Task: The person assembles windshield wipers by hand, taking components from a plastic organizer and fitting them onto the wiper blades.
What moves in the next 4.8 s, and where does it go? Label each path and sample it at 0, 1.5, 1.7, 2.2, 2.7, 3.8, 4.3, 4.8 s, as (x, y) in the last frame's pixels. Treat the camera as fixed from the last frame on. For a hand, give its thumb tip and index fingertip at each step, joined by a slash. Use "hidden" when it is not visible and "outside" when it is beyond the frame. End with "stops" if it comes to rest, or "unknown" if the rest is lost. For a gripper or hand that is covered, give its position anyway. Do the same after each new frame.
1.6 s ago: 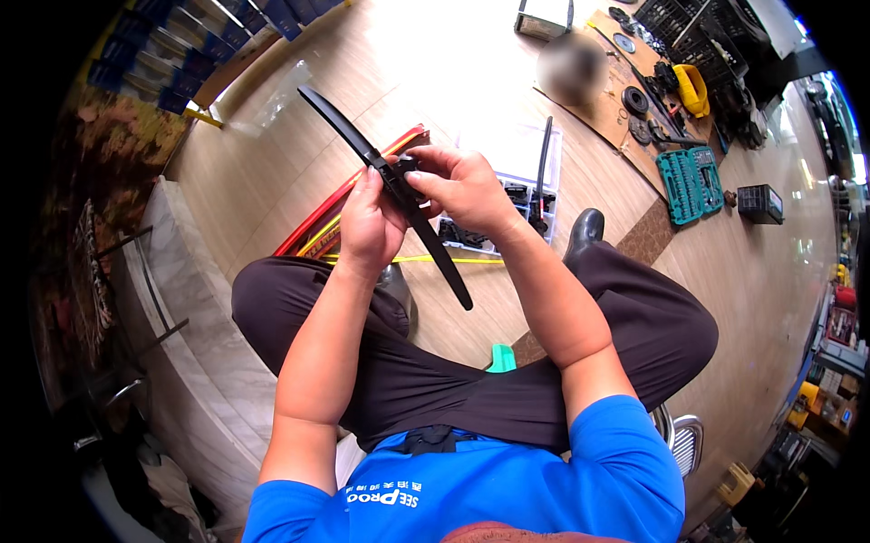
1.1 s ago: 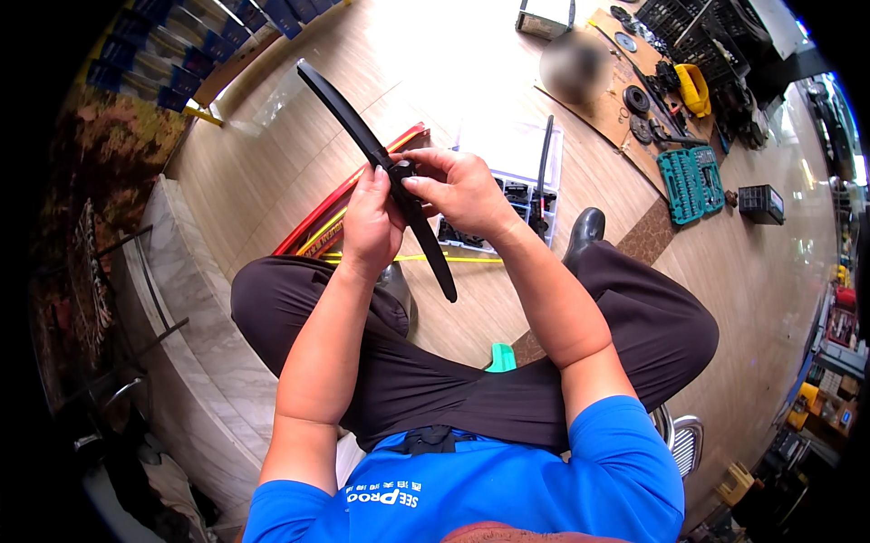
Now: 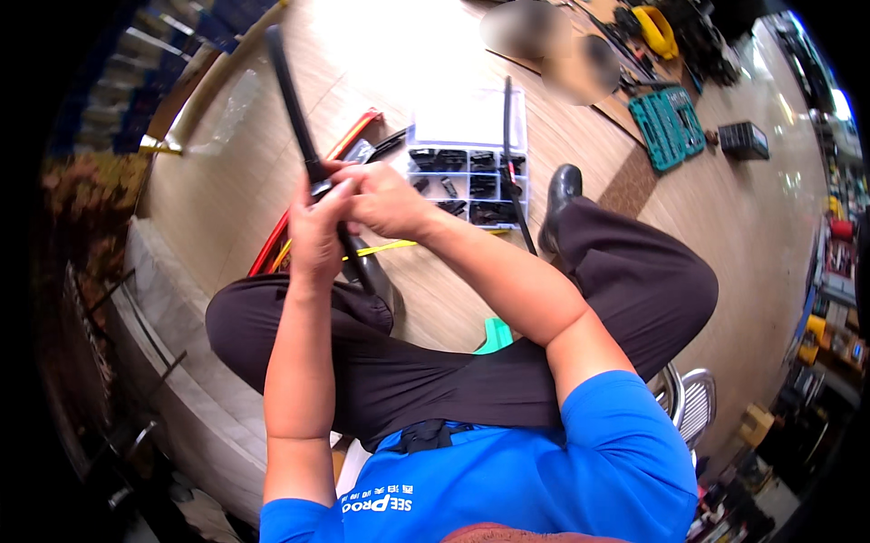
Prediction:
black wiper blade: (324, 193) (309, 196) (310, 195) (315, 181) (305, 177) (314, 191) (320, 192) (316, 198)
left hand: (344, 183)/(341, 162) (314, 168)/(319, 167) (314, 168)/(322, 168) (298, 169)/(328, 164) (263, 174)/(295, 162) (289, 169)/(315, 175) (288, 167)/(319, 180) (273, 169)/(314, 177)
right hand: (332, 207)/(321, 199) (313, 196)/(306, 196) (313, 195)/(306, 196) (311, 196)/(311, 184) (316, 200)/(323, 172) (328, 195)/(325, 177) (324, 199)/(328, 183) (339, 165)/(332, 173)

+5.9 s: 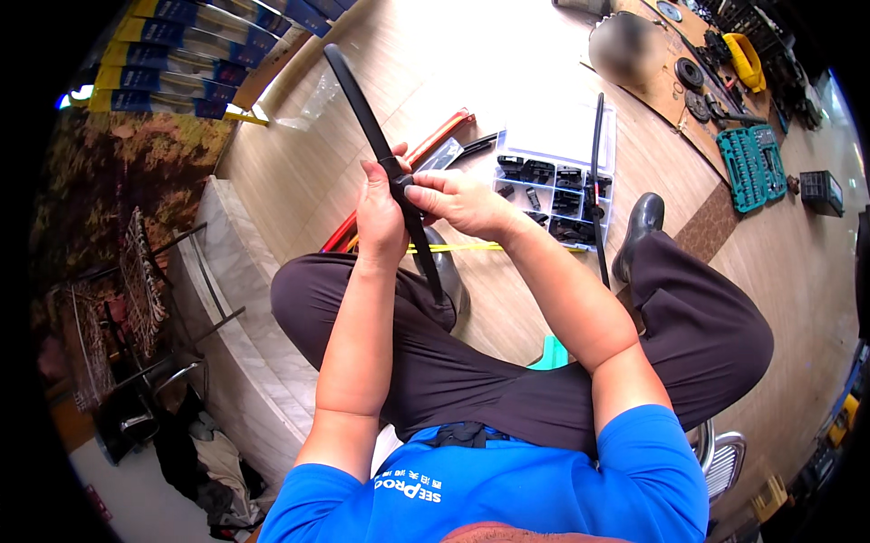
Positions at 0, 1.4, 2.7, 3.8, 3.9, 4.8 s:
black wiper blade: (401, 187) (380, 182) (383, 199) (417, 180) (418, 180) (392, 173)
black plastic wiper adapter: (405, 186) (373, 189) (394, 194) (430, 170) (432, 171) (417, 161)
left hand: (362, 161)/(407, 163) (363, 182)/(405, 164) (354, 165)/(369, 170) (454, 198)/(434, 168) (451, 194)/(433, 167) (372, 173)/(399, 153)
right hand: (409, 188)/(395, 192) (380, 201)/(385, 182) (394, 216)/(410, 208) (426, 166)/(429, 179) (426, 166)/(431, 176) (423, 170)/(411, 159)

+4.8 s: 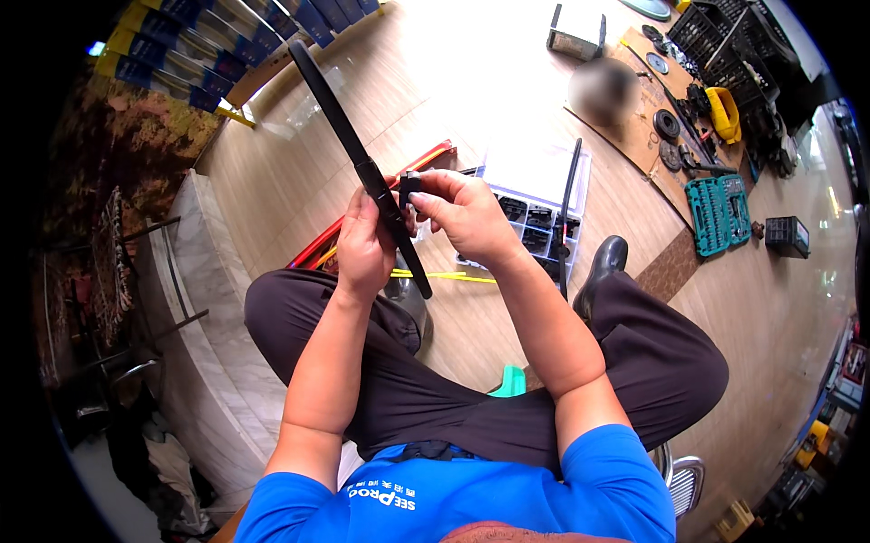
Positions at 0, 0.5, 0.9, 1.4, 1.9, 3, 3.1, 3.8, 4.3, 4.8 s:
black wiper blade: (382, 197) (391, 201) (390, 204) (392, 204) (392, 200) (407, 204) (404, 205) (401, 202) (401, 203) (400, 211)
black plastic wiper adapter: (409, 189) (417, 186) (415, 189) (404, 196) (400, 196) (416, 195) (413, 194) (409, 193) (406, 194) (398, 215)
left hand: (364, 194)/(391, 178) (377, 196)/(398, 184) (376, 194)/(397, 186) (376, 195)/(400, 188) (378, 194)/(399, 187) (396, 194)/(417, 190) (392, 194)/(413, 188) (385, 192)/(406, 185) (389, 194)/(407, 185) (393, 225)/(420, 201)
right hand: (414, 198)/(403, 186) (428, 189)/(412, 185) (426, 190)/(411, 189) (409, 205)/(405, 194) (405, 208)/(408, 191) (417, 205)/(413, 196) (416, 203)/(415, 190) (415, 202)/(413, 189) (410, 206)/(409, 191) (388, 233)/(388, 192)

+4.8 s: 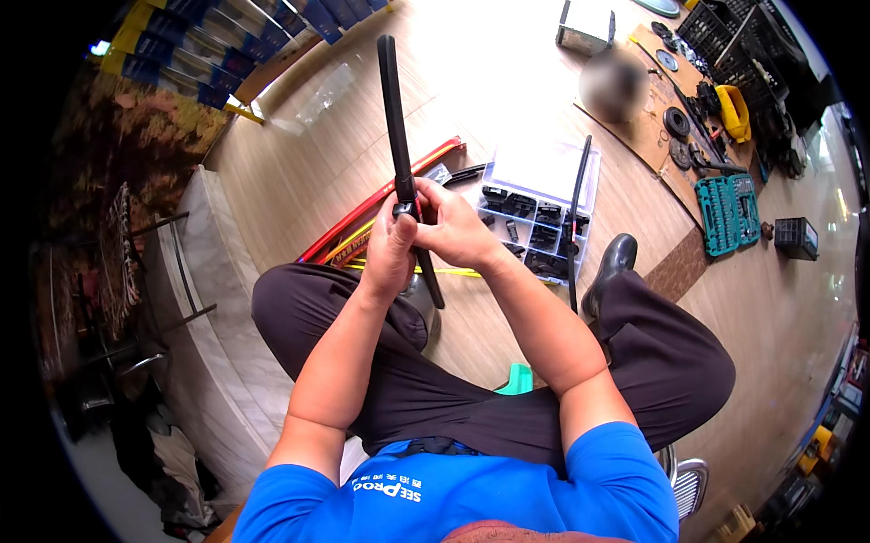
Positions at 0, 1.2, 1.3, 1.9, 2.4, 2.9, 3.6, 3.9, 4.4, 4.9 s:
black wiper blade: (408, 206) (382, 210) (388, 209) (375, 214) (377, 213) (385, 208) (404, 206) (387, 196) (373, 200) (356, 199)
black plastic wiper adapter: (405, 210) (374, 214) (379, 215) (367, 220) (367, 221) (381, 218) (401, 198) (392, 192) (376, 198) (423, 175)
left hand: (400, 221)/(428, 197) (336, 198)/(386, 183) (336, 197)/(381, 179) (335, 189)/(385, 186) (352, 213)/(394, 189) (372, 196)/(393, 191) (381, 181)/(415, 193) (356, 179)/(372, 178) (351, 193)/(371, 166) (341, 176)/(369, 186)
right hand: (395, 229)/(396, 187) (374, 226)/(386, 186) (373, 225)/(387, 189) (358, 230)/(367, 220) (358, 231)/(364, 226) (368, 216)/(370, 211) (391, 202)/(384, 218) (387, 204)/(401, 188) (371, 218)/(394, 214) (417, 196)/(427, 196)

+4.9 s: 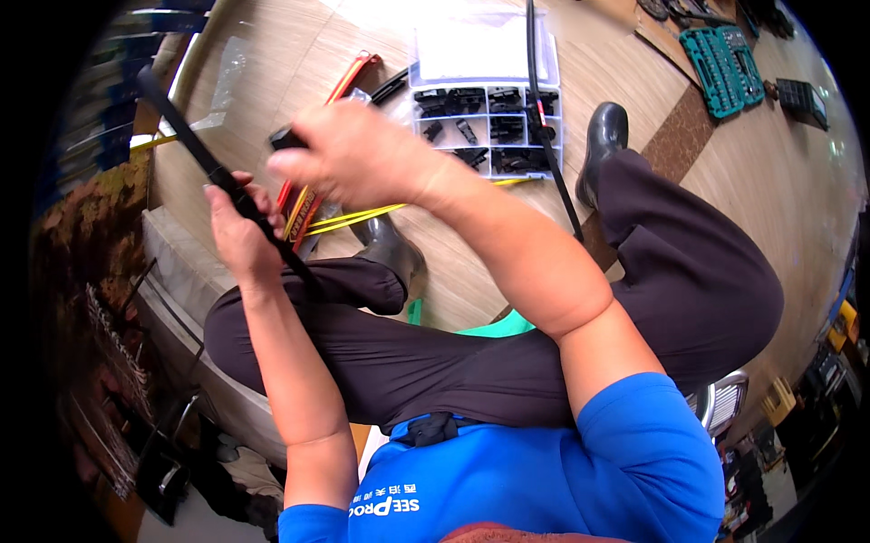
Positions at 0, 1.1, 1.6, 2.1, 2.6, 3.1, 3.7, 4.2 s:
black wiper blade: (241, 201) (260, 203) (272, 185) (277, 186) (281, 175) (280, 185) (279, 183) (284, 189)
black plastic wiper adapter: (432, 132) hidden (341, 124) (301, 165) (298, 153) (289, 179) (289, 173) (283, 187)
left hand: (211, 188)/(250, 176) (222, 196)/(268, 172) (229, 182)/(272, 156) (245, 168)/(277, 154) (291, 163)/(292, 150) (216, 192)/(280, 147) (223, 194)/(289, 150) (280, 218)/(302, 166)
right hand: (285, 173)/(309, 158) (434, 136)/(438, 136) (353, 114)/(339, 125) (312, 143)/(303, 157) (301, 139)/(297, 126) (288, 173)/(273, 157) (285, 174)/(276, 156) (284, 211)/(269, 179)

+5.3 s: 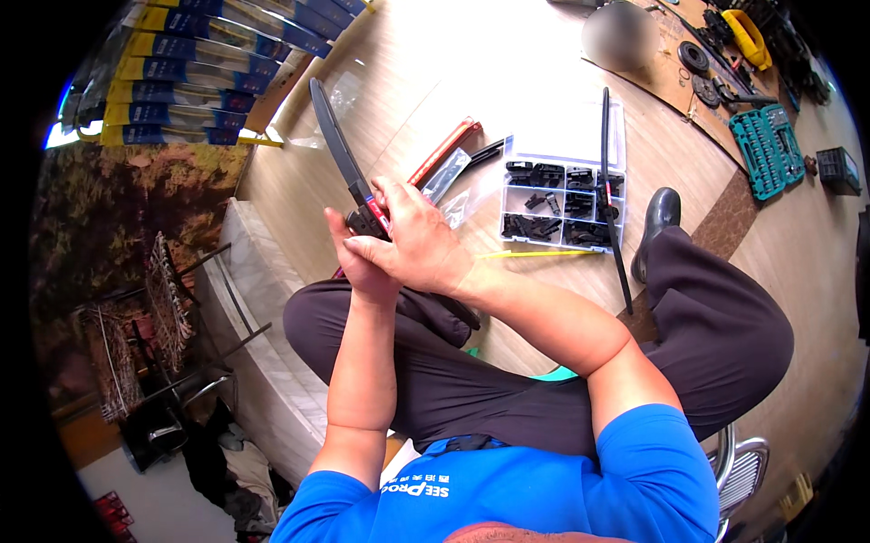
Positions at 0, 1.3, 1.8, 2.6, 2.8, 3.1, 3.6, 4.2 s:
black wiper blade: (372, 212) (378, 217) (386, 205) (383, 207) (381, 208) (382, 207) (390, 204) (398, 227)
black plastic wiper adapter: (363, 221) (372, 219) (396, 191) (385, 195) (384, 195) (386, 198) (395, 199) (400, 229)
left hand: (321, 214)/(377, 198) (367, 223)/(394, 205) (362, 201)/(388, 186) (357, 200)/(380, 182) (357, 202)/(380, 183) (361, 204)/(381, 185) (366, 199)/(390, 181) (412, 247)/(414, 209)
right hand: (358, 242)/(382, 181) (379, 231)/(374, 194) (396, 202)/(402, 196) (395, 206)/(393, 194) (395, 207)/(395, 192) (393, 209)/(396, 193) (402, 214)/(400, 190) (394, 245)/(378, 205)

